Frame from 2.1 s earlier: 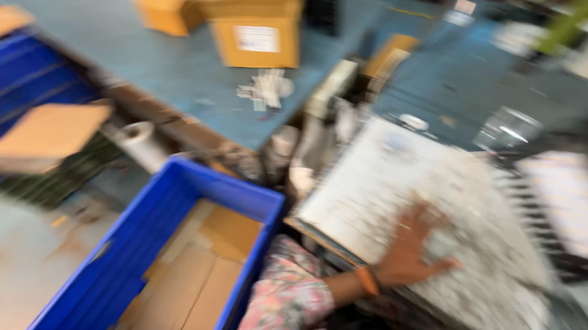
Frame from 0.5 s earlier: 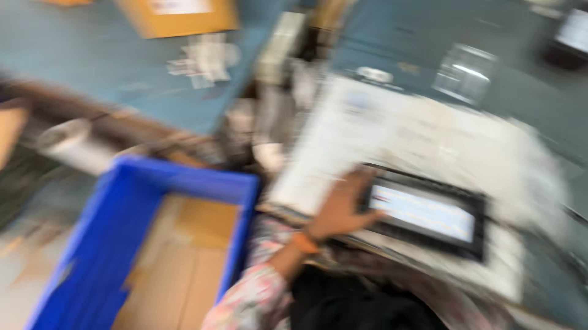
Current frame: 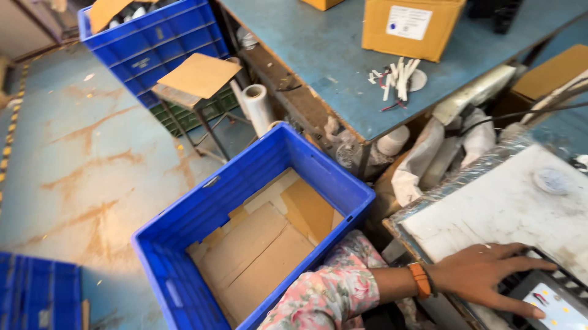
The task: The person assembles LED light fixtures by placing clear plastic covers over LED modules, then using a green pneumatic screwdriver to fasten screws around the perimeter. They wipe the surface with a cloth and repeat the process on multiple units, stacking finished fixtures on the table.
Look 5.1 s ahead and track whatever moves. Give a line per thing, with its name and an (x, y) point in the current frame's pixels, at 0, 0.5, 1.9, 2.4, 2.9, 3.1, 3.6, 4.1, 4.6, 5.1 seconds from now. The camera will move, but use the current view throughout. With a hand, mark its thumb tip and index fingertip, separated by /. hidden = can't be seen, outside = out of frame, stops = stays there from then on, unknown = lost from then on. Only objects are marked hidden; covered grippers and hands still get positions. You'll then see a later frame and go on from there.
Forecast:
black LED light fixture: (559, 310) (560, 324) (555, 324) (562, 327) (560, 323) (564, 326) (562, 328) (567, 329) (578, 323) (578, 323)
left hand: (525, 312)/(546, 267) (507, 277)/(514, 246) (508, 282)/(521, 268) (506, 271)/(519, 263) (512, 275)/(522, 266) (510, 275)/(521, 266) (506, 275)/(518, 265) (513, 278)/(524, 262) outside outside

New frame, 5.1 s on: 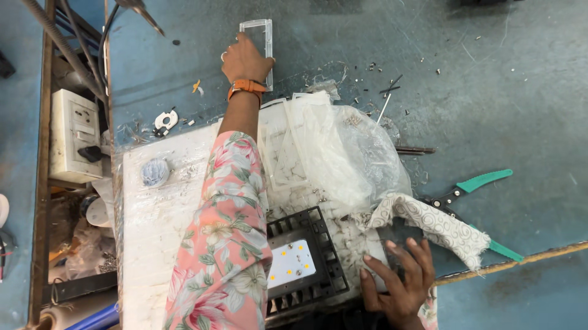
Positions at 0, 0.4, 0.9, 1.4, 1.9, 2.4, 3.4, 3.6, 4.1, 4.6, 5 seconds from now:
white patterned cloth: (430, 223) (430, 223) (425, 220) (400, 299) (366, 305) (482, 282) outside (386, 318) (369, 308) (379, 283) (320, 302)
clear plastic cover: (259, 50) (288, 39) (382, 277) (427, 300) (387, 302) (389, 326) (363, 320) (365, 317) (357, 311) (330, 296) (325, 298)
left hand: (271, 62)/(244, 43) (277, 67)/(268, 35) (338, 317)/(338, 278) outside/(393, 299) outside/(367, 312) outside outside outside outside outside/(312, 314) (335, 329)/(309, 292)
right hand: (366, 267)/(369, 259) (369, 259)/(374, 246) (427, 224)/(437, 216) (448, 278)/(384, 239) (388, 278)/(350, 273) (518, 282)/(491, 247) (441, 289)/(387, 266) (429, 277)/(384, 249) (410, 277)/(348, 271) (386, 295)/(379, 257) (329, 325)/(348, 259)

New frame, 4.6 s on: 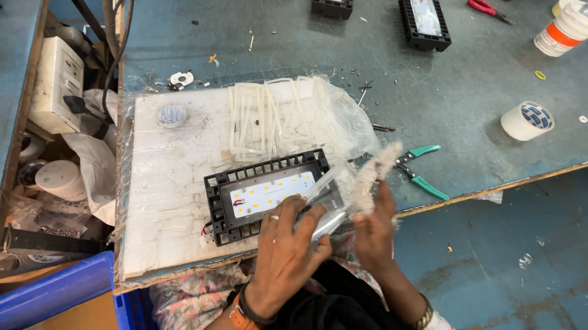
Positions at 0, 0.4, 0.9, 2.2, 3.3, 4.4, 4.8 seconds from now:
white patterned cloth: (372, 179) (338, 178) (335, 174) (304, 220) (439, 148) stops
clear plastic cover: (329, 202) (319, 215) (320, 220) (332, 197) (326, 182) (297, 223) (283, 196)
left hand: (321, 239)/(318, 207) (323, 241)/(311, 203) (322, 239)/(311, 204) (324, 250)/(312, 199) (330, 226)/(300, 181) (261, 256)/(250, 233) (259, 222)/(250, 200)
right hand: (364, 215)/(358, 197) (322, 231)/(335, 196) (320, 235)/(338, 198) (323, 249)/(319, 237) (346, 202)/(334, 194) (339, 247)/(325, 198) (323, 210)/(318, 171)

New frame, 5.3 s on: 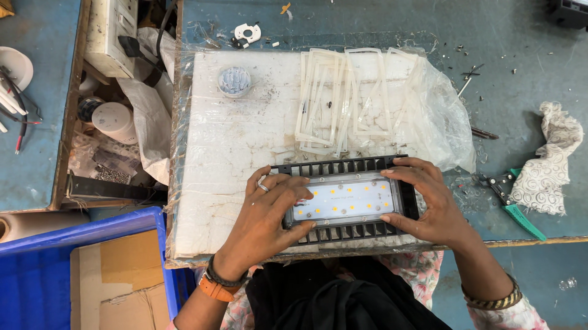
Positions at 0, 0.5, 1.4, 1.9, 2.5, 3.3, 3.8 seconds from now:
black LED light fixture: (342, 200) (343, 201) (339, 201) (346, 211) (326, 219) (332, 214) (324, 218)
clear plastic cover: (343, 199) (346, 200) (341, 198) (346, 205) (324, 216) (331, 208) (324, 212)
left hand: (314, 226)/(308, 198) (306, 240)/(293, 187) (303, 223)/(296, 184) (284, 223)/(266, 165) (317, 255)/(285, 202) (351, 234)/(357, 210) (363, 249)/(355, 216)
right hand: (384, 219)/(386, 175) (387, 218)/(389, 176) (390, 211)/(384, 179) (411, 205)/(412, 160) (391, 216)/(394, 174) outside outside

